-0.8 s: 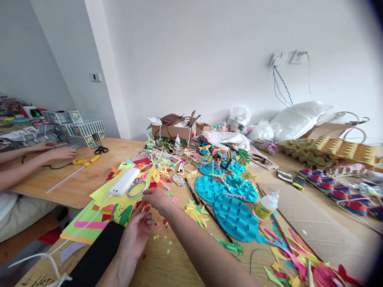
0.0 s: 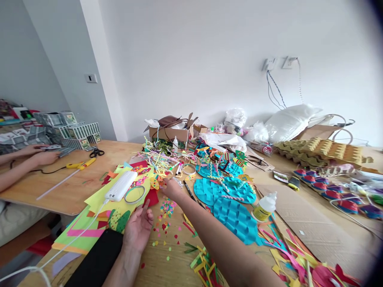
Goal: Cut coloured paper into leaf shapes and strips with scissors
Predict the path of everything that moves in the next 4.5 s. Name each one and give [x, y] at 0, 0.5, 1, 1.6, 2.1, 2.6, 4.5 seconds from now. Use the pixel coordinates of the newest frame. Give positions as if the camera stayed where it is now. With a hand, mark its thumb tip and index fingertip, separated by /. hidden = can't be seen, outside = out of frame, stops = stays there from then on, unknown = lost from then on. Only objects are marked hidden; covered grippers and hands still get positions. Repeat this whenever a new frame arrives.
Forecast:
orange dotted paper leaf: [154, 183] [156, 187] [172, 174] stops
left hand: [144, 209]/[145, 200] [146, 209]/[144, 196] [145, 208]/[145, 195] [137, 205]/[139, 193] [135, 205]/[138, 193] [136, 204]/[138, 192] [146, 207]/[146, 196]
right hand: [162, 187]/[163, 182] [162, 186]/[163, 183] [175, 179]/[177, 176] [152, 195]/[153, 193] [146, 190]/[146, 189] [143, 187]/[143, 186] unknown

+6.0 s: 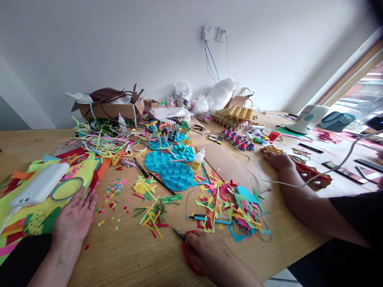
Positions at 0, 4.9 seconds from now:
right hand: [194, 249]/[190, 253] [208, 171]/[209, 168]

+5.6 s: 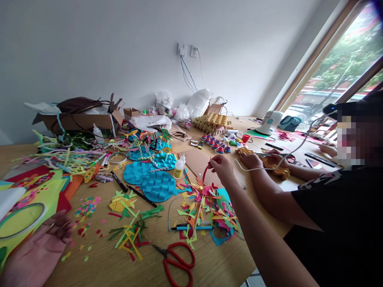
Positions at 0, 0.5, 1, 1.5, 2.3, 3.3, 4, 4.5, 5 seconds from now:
red paper strip: [205, 173] [171, 191] [155, 217] [145, 227] [152, 227] [146, 228] [141, 224] [138, 226] [138, 227]
right hand: [209, 159]/[209, 161] [170, 195]/[172, 184] [161, 203]/[166, 192] [170, 209]/[164, 210] [151, 221]/[154, 224] [150, 226]/[150, 230] [151, 219]/[153, 224] [147, 224]/[149, 227] [147, 225]/[152, 230]

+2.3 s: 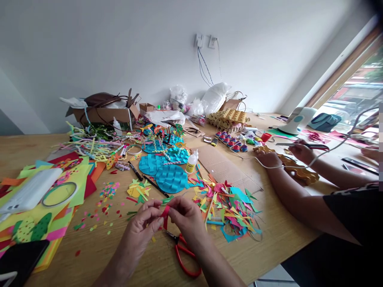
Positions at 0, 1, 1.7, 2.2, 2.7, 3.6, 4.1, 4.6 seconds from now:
red paper strip: [166, 214] [160, 214] [156, 209] [154, 210] [154, 211] [154, 213] [151, 210] [151, 211]
left hand: [163, 217]/[166, 220] [155, 217]/[158, 223] [145, 214]/[147, 216] [142, 214]/[142, 219] [143, 211]/[141, 217] [146, 213]/[146, 208] [150, 209]/[151, 213] [145, 206]/[144, 218]
right hand: [166, 208]/[167, 211] [164, 213]/[164, 215] [166, 206]/[167, 211] [163, 210]/[164, 213] [162, 210]/[166, 216] [161, 215]/[158, 222] [157, 217]/[159, 223] [156, 219]/[159, 225]

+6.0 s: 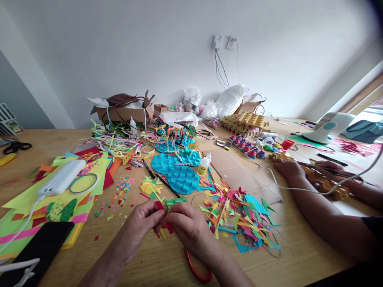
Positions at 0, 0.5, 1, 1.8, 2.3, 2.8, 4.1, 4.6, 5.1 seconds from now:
left hand: [168, 209]/[165, 220] [168, 213]/[168, 218] [163, 212]/[166, 213] [163, 211]/[168, 210] [160, 210]/[164, 210] [159, 209]/[160, 207] [160, 210]/[159, 221] [159, 209]/[157, 220] [153, 202]/[159, 205]
right hand: [171, 221]/[161, 228] [166, 218]/[163, 225] [167, 214]/[164, 220] [166, 213]/[165, 221] [163, 215]/[165, 218] [161, 213]/[162, 218] [166, 216]/[166, 224] [167, 217]/[166, 223] [166, 211]/[170, 219]

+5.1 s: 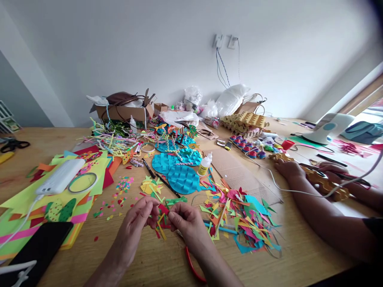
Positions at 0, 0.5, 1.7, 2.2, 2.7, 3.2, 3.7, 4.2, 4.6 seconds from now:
red paper strip: [163, 210] [163, 214] [161, 211] [161, 214] [161, 215] [163, 214] [164, 214] [164, 207] [151, 202]
left hand: [154, 202]/[160, 205] [161, 207]/[157, 220] [159, 204]/[155, 216] [159, 209]/[156, 221] [159, 209]/[157, 221] [164, 209]/[160, 219] [163, 208]/[159, 218] [166, 212]/[165, 220] [156, 209]/[154, 217]
right hand: [167, 212]/[171, 220] [165, 217]/[168, 221] [164, 217]/[166, 219] [163, 217]/[166, 222] [163, 217]/[167, 224] [164, 215]/[168, 224] [165, 215]/[168, 218] [166, 212]/[169, 217] [203, 253]/[199, 252]

